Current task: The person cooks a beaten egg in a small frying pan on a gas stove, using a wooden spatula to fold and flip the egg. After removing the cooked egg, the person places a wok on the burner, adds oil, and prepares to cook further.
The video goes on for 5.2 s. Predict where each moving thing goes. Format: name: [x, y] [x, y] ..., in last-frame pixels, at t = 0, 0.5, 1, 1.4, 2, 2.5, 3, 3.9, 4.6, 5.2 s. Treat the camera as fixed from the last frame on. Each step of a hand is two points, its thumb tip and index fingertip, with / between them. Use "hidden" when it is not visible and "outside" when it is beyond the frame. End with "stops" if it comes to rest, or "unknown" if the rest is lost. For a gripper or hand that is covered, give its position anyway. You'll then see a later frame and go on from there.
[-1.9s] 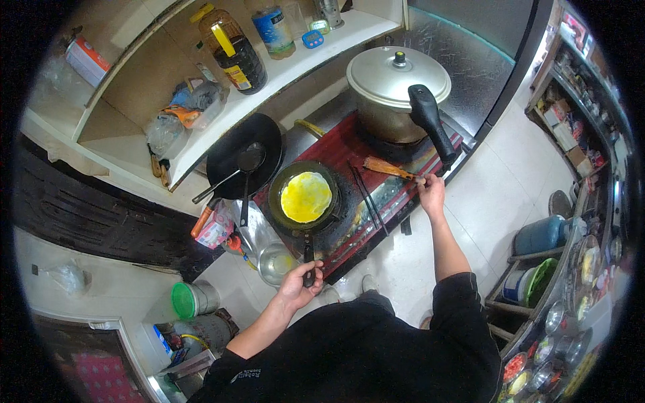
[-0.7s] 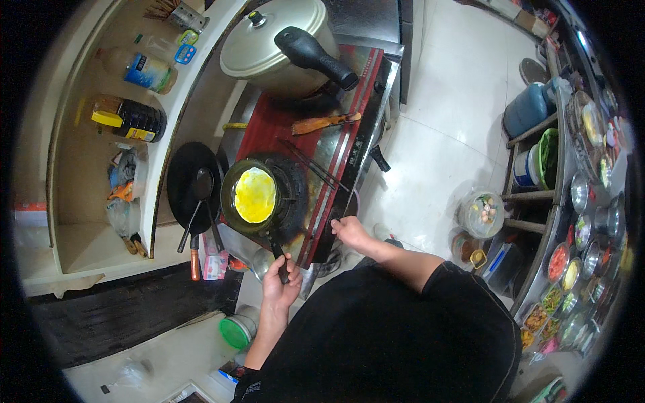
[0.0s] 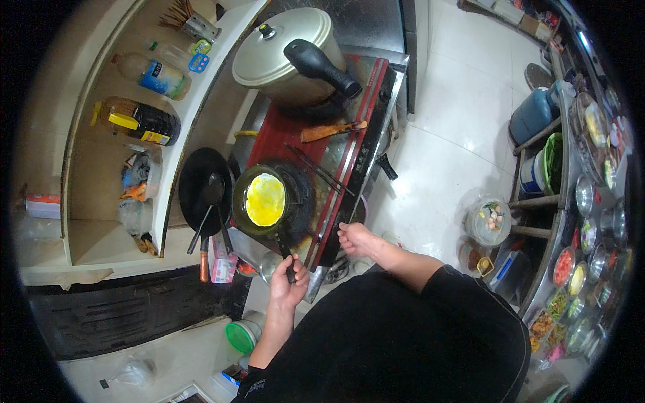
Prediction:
wooden spatula: [331, 131] [331, 131] [331, 131] [331, 131] [333, 131] [335, 129] [339, 126] [339, 128] [307, 171] [303, 183]
left hand: [289, 256]/[295, 256] [288, 256]/[294, 257] [288, 256]/[294, 257] [288, 257]/[294, 257] [291, 257]/[298, 257] [289, 263]/[291, 270] [289, 265]/[292, 271] [300, 262]/[303, 264] [306, 253]/[308, 255] [302, 252]/[310, 249]
right hand: [339, 223]/[338, 235] [337, 226]/[345, 236] [339, 223]/[340, 235] [339, 224]/[338, 237] [366, 129]/[367, 117] [369, 121]/[372, 117] [369, 120]/[372, 117] [370, 128]/[369, 125] [350, 168]/[349, 164] [343, 178]/[342, 175]

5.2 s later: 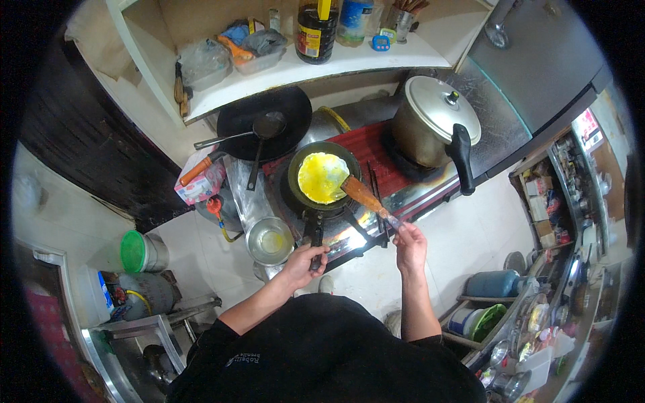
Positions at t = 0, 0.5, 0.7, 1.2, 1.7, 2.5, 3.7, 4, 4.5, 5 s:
small black frying pan with egg: [324, 177] [323, 177] [324, 177] [324, 177] [324, 177] [324, 180] [317, 184] [320, 181] [379, 206] [437, 346]
wooden spatula: [371, 201] [360, 197] [360, 195] [366, 189] [376, 175] [382, 184] [378, 185] [375, 193] [419, 266] outside
left hand: [322, 248]/[328, 250] [323, 251]/[328, 251] [324, 251]/[328, 251] [324, 251]/[329, 251] [323, 250]/[329, 251] [324, 251]/[326, 254] [315, 252]/[313, 256] [311, 253]/[305, 261] [316, 272]/[314, 274] [350, 350]/[349, 350]
right hand: [402, 226]/[402, 223] [391, 204]/[391, 203] [392, 200]/[392, 199] [400, 194]/[401, 192] [414, 191]/[416, 188] [410, 192]/[412, 190] [408, 193]/[409, 191] [407, 203]/[408, 201] [438, 298]/[440, 297] outside

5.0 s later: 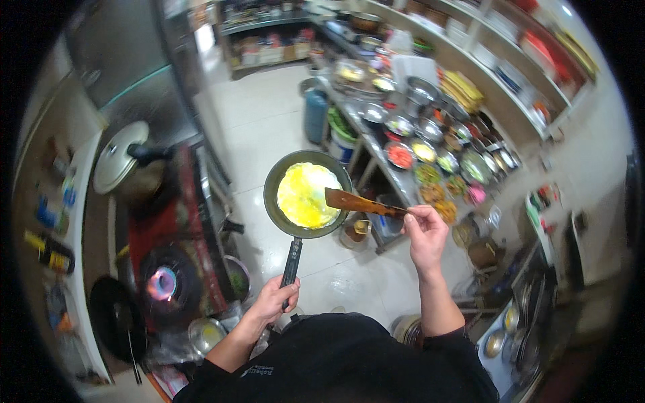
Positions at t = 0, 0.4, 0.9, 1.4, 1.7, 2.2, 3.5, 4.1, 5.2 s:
small black frying pan with egg: [307, 194] [464, 228] [552, 295] [564, 328] [559, 332] stops
wooden spatula: [364, 205] [504, 255] [548, 377] [524, 378] [524, 366] [564, 336] [560, 354] [522, 372] [557, 356]
left hand: [297, 286]/[298, 287] [410, 275]/[408, 278] [519, 284]/[517, 288] [550, 322]/[548, 324] [545, 328]/[544, 329] [540, 338]/[539, 338] stops
right hand: [409, 215]/[410, 212] [514, 281]/[516, 278] [536, 401]/[536, 402] [527, 387]/[526, 389] [527, 377]/[525, 380] [564, 350]/[565, 350] [560, 373]/[559, 372] [524, 386]/[523, 385] [558, 368]/[559, 366]

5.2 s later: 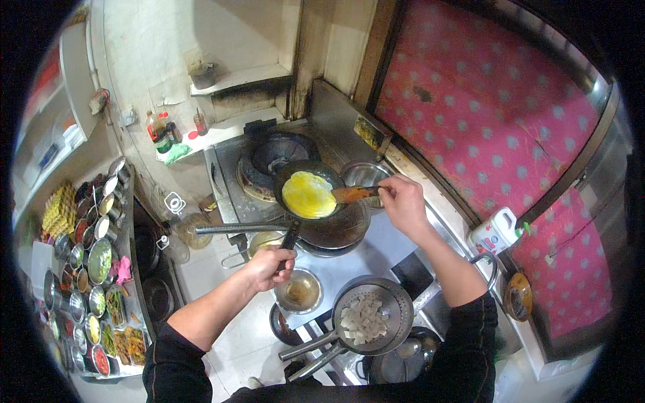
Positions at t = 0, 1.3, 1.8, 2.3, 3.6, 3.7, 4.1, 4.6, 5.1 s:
small black frying pan with egg: [308, 191] [336, 184] [316, 177] [218, 233] hidden hidden hidden hidden hidden
wooden spatula: [356, 193] [383, 164] [376, 198] [215, 219] hidden hidden hidden hidden hidden
left hand: [294, 254]/[289, 260] [312, 246]/[310, 248] [303, 231]/[300, 236] [224, 316]/[223, 325] unknown
right hand: [384, 190]/[383, 185] [413, 172]/[413, 172] [398, 196]/[398, 197] [250, 202]/[251, 196] unknown

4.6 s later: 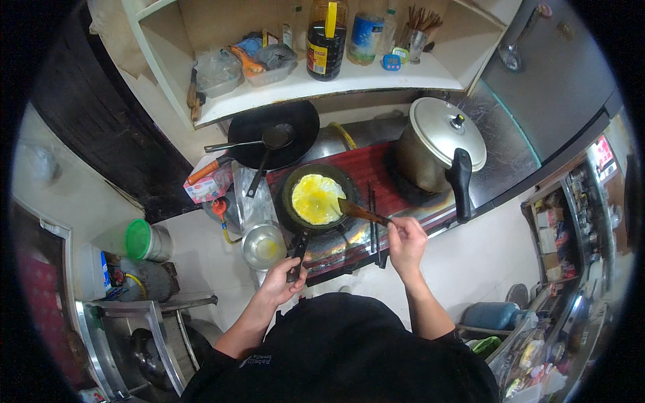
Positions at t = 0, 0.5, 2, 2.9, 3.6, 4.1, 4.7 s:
wooden spatula: [363, 213] [364, 214] [364, 212] [364, 213] [365, 213] [365, 212] [379, 192]

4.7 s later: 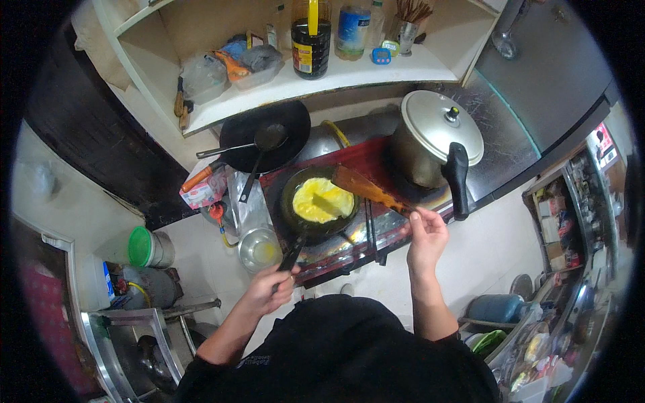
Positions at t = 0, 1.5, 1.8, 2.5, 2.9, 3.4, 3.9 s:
small black frying pan with egg: [319, 201] [308, 200] stops
wooden spatula: [371, 191] [359, 205] stops
right hand: [414, 214]/[416, 210] [395, 217]/[397, 214] [394, 216]/[396, 213] unknown

